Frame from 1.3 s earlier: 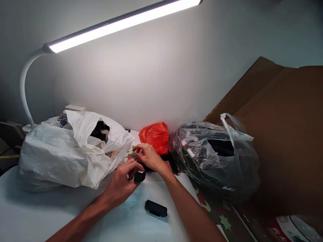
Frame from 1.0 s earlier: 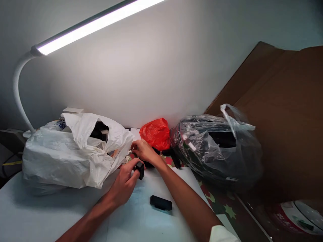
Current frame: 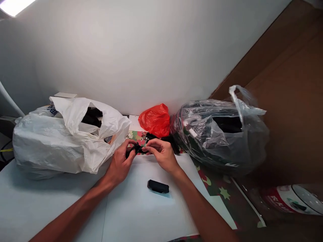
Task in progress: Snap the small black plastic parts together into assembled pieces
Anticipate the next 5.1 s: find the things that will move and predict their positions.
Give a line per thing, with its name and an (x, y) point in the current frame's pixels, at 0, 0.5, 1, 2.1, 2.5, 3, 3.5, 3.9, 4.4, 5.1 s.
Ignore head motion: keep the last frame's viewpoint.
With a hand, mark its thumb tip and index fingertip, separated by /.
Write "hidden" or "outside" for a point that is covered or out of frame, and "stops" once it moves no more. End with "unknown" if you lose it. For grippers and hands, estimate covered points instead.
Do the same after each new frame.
left hand: (135, 149)/(137, 147) (136, 150)/(139, 148) (137, 153)/(139, 149) (142, 150)/(140, 151) (147, 146)/(141, 152) stops
right hand: (145, 146)/(146, 147) (145, 149)/(144, 148) (146, 151)/(145, 155) (142, 150)/(140, 145) (143, 151)/(138, 145) stops

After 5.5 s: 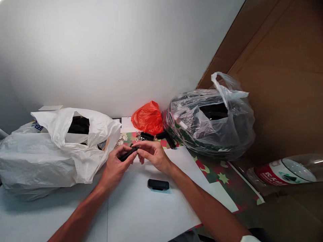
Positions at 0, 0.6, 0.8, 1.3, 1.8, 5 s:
black plastic housing: (129, 153) (131, 156) (130, 155) (128, 155) (197, 114) hidden
black plastic housing: (158, 184) (158, 184) (158, 184) (158, 184) (158, 184) (144, 164)
left hand: (139, 150)/(134, 155) (141, 155)/(134, 159) (139, 154)/(133, 158) (137, 152)/(133, 151) (132, 154)/(134, 161) (142, 168)/(139, 166)
right hand: (138, 152)/(132, 147) (139, 154)/(139, 152) (138, 152)/(139, 151) (134, 156)/(136, 149) (207, 115)/(215, 109) unknown

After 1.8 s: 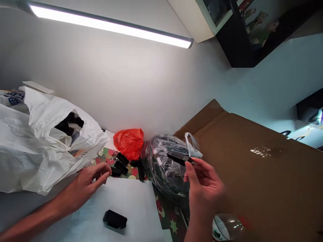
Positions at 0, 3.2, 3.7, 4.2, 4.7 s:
black plastic housing: (115, 220) (113, 188) (106, 177) (103, 179) (106, 181)
small white label: hidden hidden (112, 207) (113, 179) (115, 179)
left hand: (112, 172)/(107, 181) (112, 191)/(108, 189) (111, 165)/(111, 171) (113, 164)/(113, 172) (118, 165)/(117, 172)

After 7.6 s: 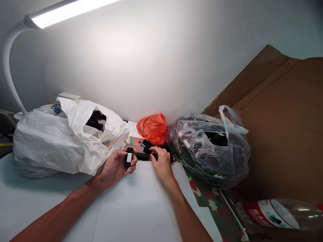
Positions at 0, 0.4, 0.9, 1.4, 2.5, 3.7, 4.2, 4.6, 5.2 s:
black plastic housing: (129, 158) (130, 159) (127, 159) (128, 158) (137, 159) (144, 158) (143, 159) (140, 159) (140, 159)
small white label: (129, 157) (131, 158) (128, 158) (129, 157) hidden (142, 158) hidden hidden hidden
left hand: (129, 152)/(134, 153) (131, 158)/(134, 153) (130, 149)/(130, 155) (132, 152)/(132, 154) (146, 164)/(139, 161) (146, 163)/(142, 162) (145, 158)/(142, 166) (141, 153)/(141, 153) (143, 158)/(142, 157)
right hand: (152, 154)/(148, 150) (150, 151)/(148, 146) (140, 144)/(138, 143) (138, 144)/(135, 144) (147, 159)/(148, 158) (151, 156)/(152, 146) (149, 156)/(147, 152) (147, 159)/(144, 151) (145, 160)/(143, 155)

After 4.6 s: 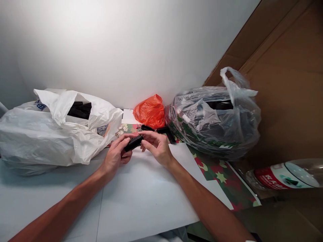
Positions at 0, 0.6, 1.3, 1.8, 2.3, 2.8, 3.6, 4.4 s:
left hand: (133, 137)/(135, 138) (137, 142)/(137, 141) (134, 139)/(135, 139) (133, 138)/(136, 139) (133, 138)/(136, 139) (130, 137)/(132, 138) (139, 139)/(135, 143) (139, 141)/(134, 146)
right hand: (141, 142)/(137, 135) (141, 144)/(138, 140) (140, 143)/(136, 137) (140, 143)/(136, 137) (140, 143)/(136, 137) (140, 138)/(136, 137) (138, 140)/(138, 140) (135, 146)/(132, 140)

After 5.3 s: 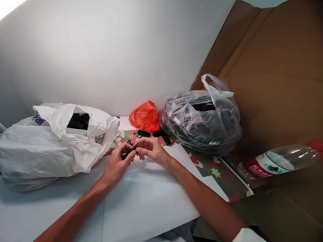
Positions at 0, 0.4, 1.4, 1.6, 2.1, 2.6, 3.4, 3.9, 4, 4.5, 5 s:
black plastic housing: (129, 153) (130, 155) (130, 150) (129, 149) (158, 130) (203, 101) hidden hidden hidden hidden hidden
left hand: (139, 150)/(134, 153) (135, 151)/(135, 148) (132, 148)/(132, 149) (133, 148)/(131, 147) (124, 151)/(129, 139) (129, 154)/(136, 149) (133, 162)/(139, 165) (133, 163)/(141, 165) (133, 164)/(141, 165) stops
right hand: (136, 150)/(134, 148) (137, 153)/(135, 151) (134, 149)/(133, 147) (133, 148)/(131, 145) (170, 132)/(167, 126) (218, 95)/(218, 96) (196, 123)/(194, 122) (194, 125)/(190, 125) (194, 124)/(189, 127) (194, 125)/(191, 127) (217, 108)/(214, 112)

